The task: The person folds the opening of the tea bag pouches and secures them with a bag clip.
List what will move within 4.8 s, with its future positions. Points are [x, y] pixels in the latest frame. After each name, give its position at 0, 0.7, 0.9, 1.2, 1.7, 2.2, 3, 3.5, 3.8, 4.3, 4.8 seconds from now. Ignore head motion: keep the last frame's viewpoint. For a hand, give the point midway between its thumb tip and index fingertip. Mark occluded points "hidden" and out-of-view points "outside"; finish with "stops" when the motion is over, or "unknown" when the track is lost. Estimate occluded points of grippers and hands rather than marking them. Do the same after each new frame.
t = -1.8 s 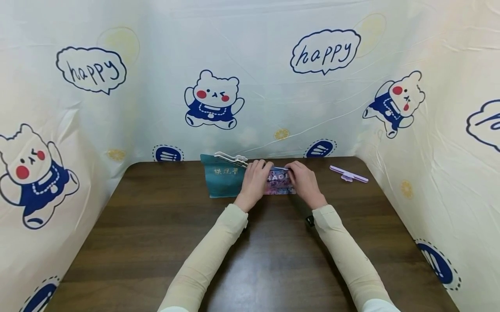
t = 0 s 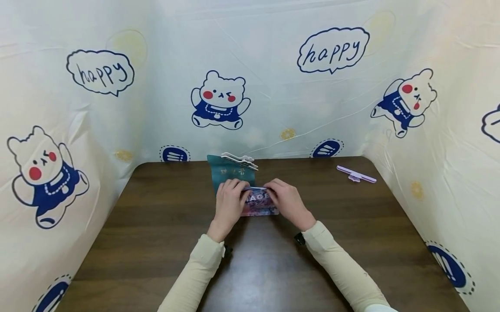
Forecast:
purple patterned tea pouch: [255, 201] [263, 203] [266, 204] [268, 204] [269, 204] [268, 204] [268, 204] [267, 204] [267, 204] [265, 204] [260, 203]
left hand: [243, 188] [257, 189] [262, 190] [262, 190] [262, 191] [262, 191] [262, 190] [262, 191] [260, 191] [258, 192] [252, 191]

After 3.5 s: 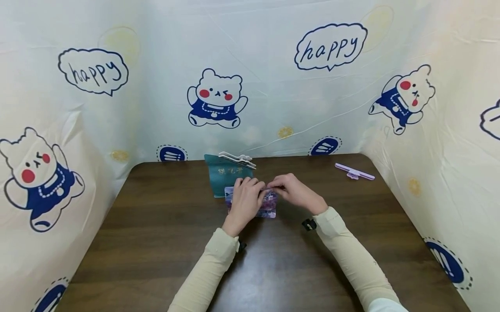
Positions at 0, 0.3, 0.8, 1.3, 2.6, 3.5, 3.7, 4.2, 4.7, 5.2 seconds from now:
left hand: [260, 190] [258, 190] [256, 192] [251, 191] stops
right hand: [261, 190] [262, 190] [261, 190] [263, 190] [264, 199] [258, 195] [259, 196] [254, 194] stops

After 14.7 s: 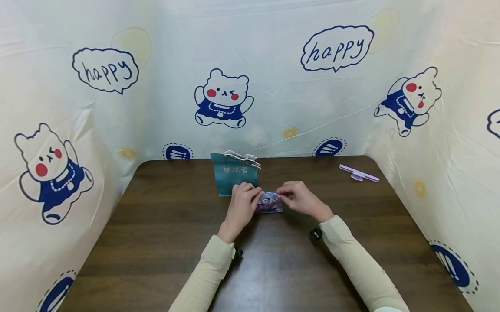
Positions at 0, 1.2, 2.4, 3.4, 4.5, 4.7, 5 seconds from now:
right hand: [270, 198] [263, 193] [271, 195] [274, 195] [347, 173] [350, 178] [349, 180]

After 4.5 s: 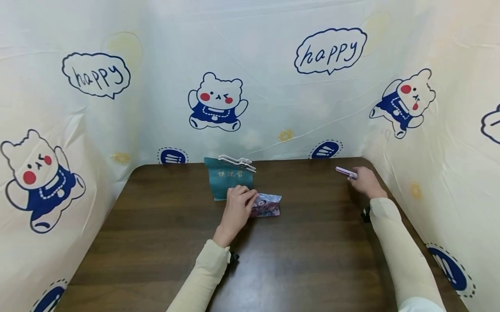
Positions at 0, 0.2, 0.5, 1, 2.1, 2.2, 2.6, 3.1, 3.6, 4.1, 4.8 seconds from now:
lilac bag clip: [352, 174] [352, 174] [350, 178] [345, 177] [318, 187] [312, 189] [299, 191] [291, 188] [287, 190] [285, 192] [284, 196]
right hand: [343, 175] [346, 180] [345, 183] [343, 186] [311, 182] [306, 184] [293, 186] [289, 184] [285, 187] [284, 192] [282, 194]

